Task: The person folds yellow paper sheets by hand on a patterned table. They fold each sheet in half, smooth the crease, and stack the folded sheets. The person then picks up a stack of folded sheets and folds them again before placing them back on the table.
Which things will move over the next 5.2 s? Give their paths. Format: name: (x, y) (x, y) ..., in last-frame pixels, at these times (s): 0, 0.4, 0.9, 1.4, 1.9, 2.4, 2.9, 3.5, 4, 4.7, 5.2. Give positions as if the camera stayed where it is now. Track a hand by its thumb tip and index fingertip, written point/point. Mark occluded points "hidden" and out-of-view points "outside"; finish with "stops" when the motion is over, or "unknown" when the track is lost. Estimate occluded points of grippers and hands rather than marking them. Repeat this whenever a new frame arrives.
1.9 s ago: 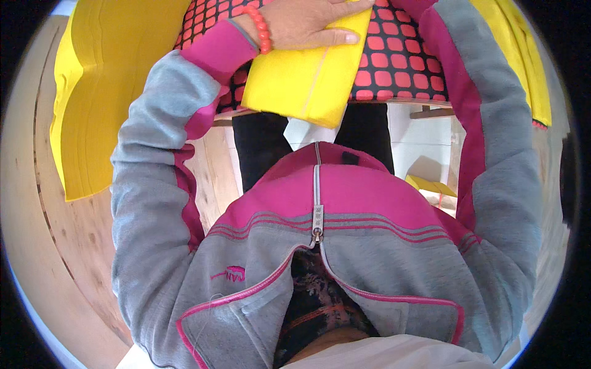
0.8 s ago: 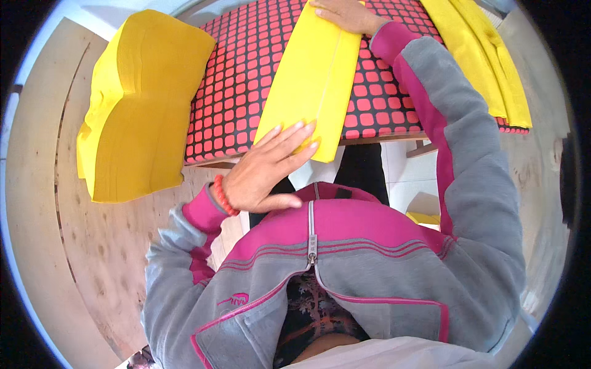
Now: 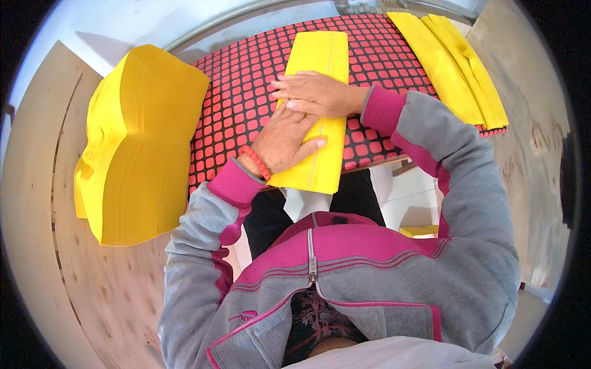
folded yellow paper bundle: (312, 106) (316, 112) (316, 108) (313, 111) (315, 106) (311, 109) (311, 111) (310, 99) (311, 103) (318, 136) (314, 149)
left hand: (322, 143)/(319, 111) (325, 150)/(324, 105) (326, 147)/(323, 103) (317, 167)/(317, 121) (297, 192)/(300, 149) (299, 67)/(302, 60) (315, 93)/(314, 64) (287, 75)/(282, 58) (285, 127)/(288, 105) (251, 199)/(284, 202) (287, 203)/(298, 189)
right hand: (290, 109)/(276, 97) (305, 67)/(293, 53) (318, 36)/(319, 24) (302, 58)/(292, 41) (307, 38)/(305, 29) (296, 124)/(281, 99) (298, 216)/(273, 184) (326, 216)/(321, 195) (335, 167)/(316, 170) (341, 215)/(321, 214) (359, 160)/(330, 170)

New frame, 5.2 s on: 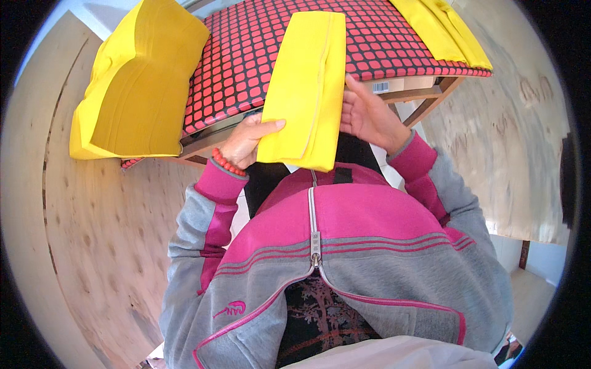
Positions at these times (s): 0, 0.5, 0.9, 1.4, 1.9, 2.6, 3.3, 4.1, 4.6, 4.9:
folded yellow paper bundle: (307, 85) (301, 99) outside outside (303, 43) (305, 49) (306, 56) (310, 69) (307, 63) (306, 53)
left hand: (281, 121)/(293, 114) (269, 142)/(283, 128) (268, 13)/(275, 3) (270, 8)/(275, 2) (291, 34)/(293, 35) (304, 56)/(293, 30) (322, 69)/(305, 42) (323, 68)/(313, 34) (327, 115)/(328, 66) (308, 98)/(321, 73)
right hand: (348, 77)/(322, 92) (333, 50)/(315, 49) outside outside (307, 14)/(301, 18) (312, 5)/(309, 1) (284, 41)/(267, 35) (281, 24)/(267, 12) (279, 19)/(271, 8) (277, 18)/(269, 8)

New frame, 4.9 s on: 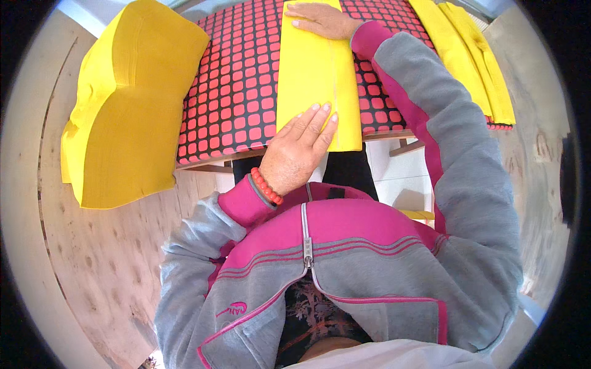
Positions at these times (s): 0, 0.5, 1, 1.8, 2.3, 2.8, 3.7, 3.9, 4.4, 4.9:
folded yellow paper bundle: (319, 70) (323, 77) (311, 122) (297, 132) (298, 157) (408, 153) (300, 69) (306, 72) stops
folded yellow paper bundle: (483, 57) (483, 57) (483, 57) (483, 57) (483, 57) (483, 57) (477, 56) (473, 53) stops
left hand: (315, 143)/(334, 117) (309, 152)/(327, 125) (298, 202)/(318, 177) (260, 179)/(273, 169) (223, 206)/(234, 188) (312, 161)/(326, 148) (236, 105)/(247, 93) (241, 109)/(250, 98) stops
right hand: (289, 26)/(282, 11) (376, 111)/(364, 120) (328, 122)/(315, 115) (305, 149)/(296, 139) (389, 103)/(353, 83) (490, 145)/(481, 128) (489, 66)/(501, 55) (472, 51)/(485, 40) (465, 51)/(473, 42) (474, 47)/(473, 40)

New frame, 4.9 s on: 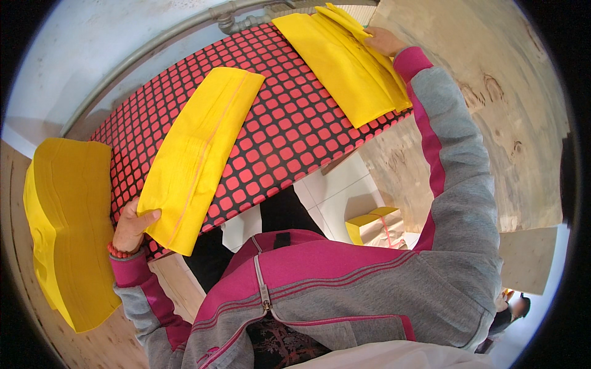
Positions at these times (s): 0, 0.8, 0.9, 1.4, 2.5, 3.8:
folded yellow paper bundle: (365, 42) (351, 30) (350, 29) (352, 28) (315, 21) (328, 27)
right hand: (362, 40)/(361, 32) (356, 40)/(361, 36) (356, 39)/(360, 36) (360, 39)/(363, 34) (337, 18)/(319, 9) (289, 143)/(280, 131)

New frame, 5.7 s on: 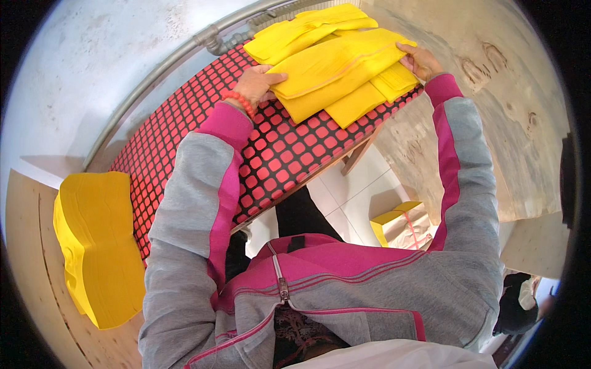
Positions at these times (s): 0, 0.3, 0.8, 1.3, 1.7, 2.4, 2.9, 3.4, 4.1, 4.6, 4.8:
left hand: (285, 74)/(286, 70) (279, 75)/(278, 74) (245, 132)/(237, 121) (203, 221)/(200, 211) (193, 224)/(192, 216) (193, 224)/(193, 218) (203, 222)/(200, 214) (206, 254)/(203, 252) (218, 275)/(218, 271) stops
right hand: (395, 45)/(396, 45) (398, 50)/(399, 53) (412, 45)/(403, 43) (290, 123)/(282, 102) (310, 113)/(301, 100) (315, 101)/(312, 94) (321, 106)/(313, 88) (234, 193)/(234, 189) (228, 233)/(219, 225) (214, 211)/(211, 203) (218, 214)/(213, 205)

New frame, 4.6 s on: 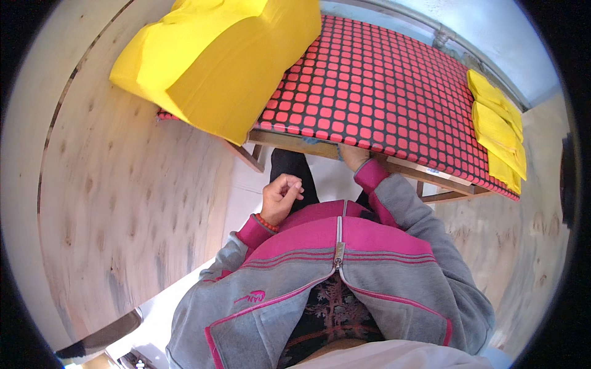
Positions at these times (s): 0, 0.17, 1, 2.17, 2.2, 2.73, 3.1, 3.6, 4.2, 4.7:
left hand: (298, 184)/(299, 183) (299, 182)/(301, 182) (171, 158)/(173, 154) (128, 65)/(149, 43) (132, 62)/(153, 43) (149, 75)/(169, 55) (148, 94)/(164, 58) (159, 82)/(165, 45) (162, 76)/(167, 48) (160, 67)/(167, 55)
right hand: (339, 133)/(340, 126) (338, 138)/(340, 129) (338, 161)/(343, 157) (311, 178)/(328, 167) (304, 172)/(326, 158) (216, 139)/(190, 74) (206, 129)/(184, 66) (202, 114)/(179, 60) (198, 102)/(183, 48) (203, 84)/(198, 56)

